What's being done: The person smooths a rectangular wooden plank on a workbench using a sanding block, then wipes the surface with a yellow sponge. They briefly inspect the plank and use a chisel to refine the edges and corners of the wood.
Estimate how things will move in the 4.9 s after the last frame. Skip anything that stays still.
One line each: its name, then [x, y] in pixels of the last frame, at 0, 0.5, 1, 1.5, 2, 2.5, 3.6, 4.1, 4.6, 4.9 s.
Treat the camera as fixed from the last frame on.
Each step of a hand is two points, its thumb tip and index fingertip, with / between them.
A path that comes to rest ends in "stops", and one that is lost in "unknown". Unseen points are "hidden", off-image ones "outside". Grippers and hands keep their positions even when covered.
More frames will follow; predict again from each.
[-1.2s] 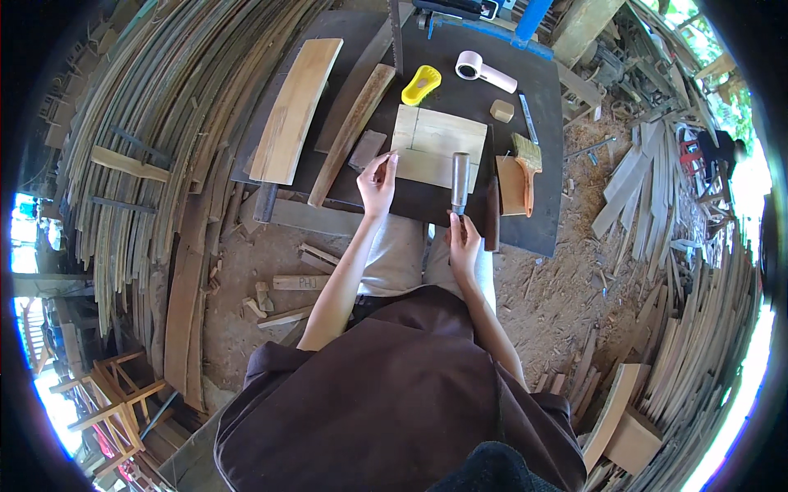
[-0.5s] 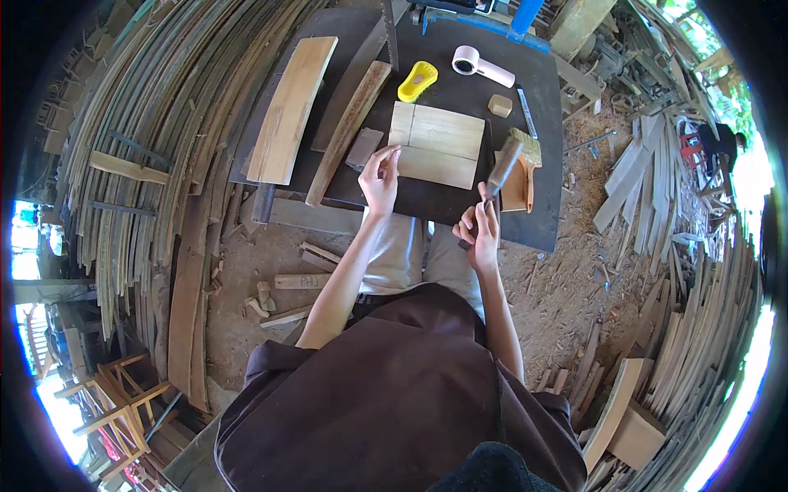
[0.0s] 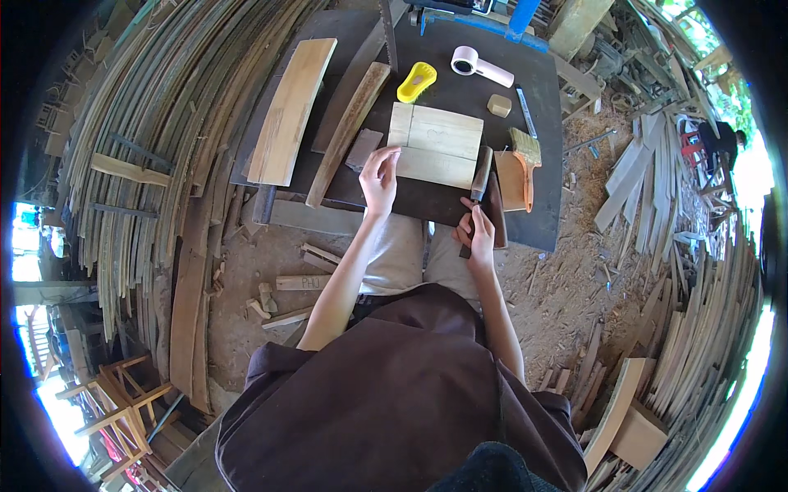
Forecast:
chisel with wooden handle: [479, 188] [479, 188] [479, 188] [479, 188] [470, 182] [452, 180] [467, 183] [440, 185] [464, 183] [467, 181]
right hand: [478, 206]/[461, 201] [477, 206]/[462, 200] [477, 206]/[462, 200] [477, 207]/[461, 200] [464, 215]/[456, 203] [453, 216]/[447, 214] [463, 215]/[458, 204] [448, 220]/[448, 214] [463, 214]/[457, 217] [464, 213]/[454, 217]

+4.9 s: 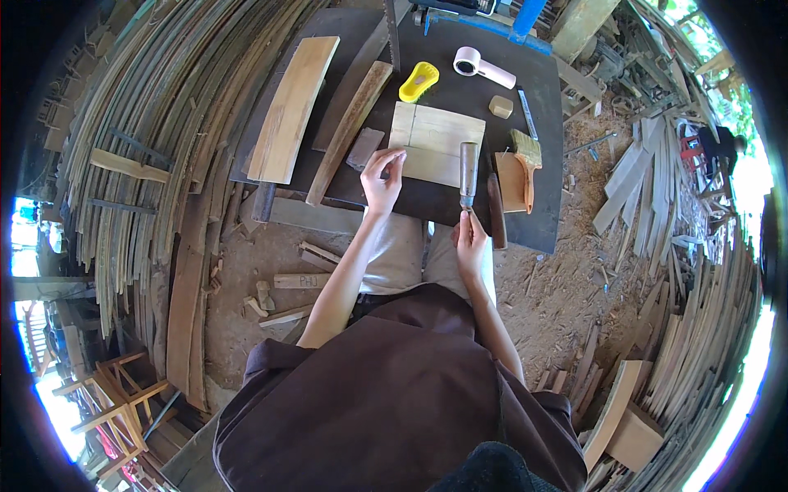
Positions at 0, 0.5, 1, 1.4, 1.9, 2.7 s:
chisel with wooden handle: [468, 182] [470, 183] [456, 183] [423, 186] [456, 181] [454, 181]
right hand: [465, 214]/[455, 217] [467, 214]/[458, 207] [456, 220]/[456, 212] [434, 222]/[439, 206] [454, 216]/[455, 208] [452, 217]/[453, 210]

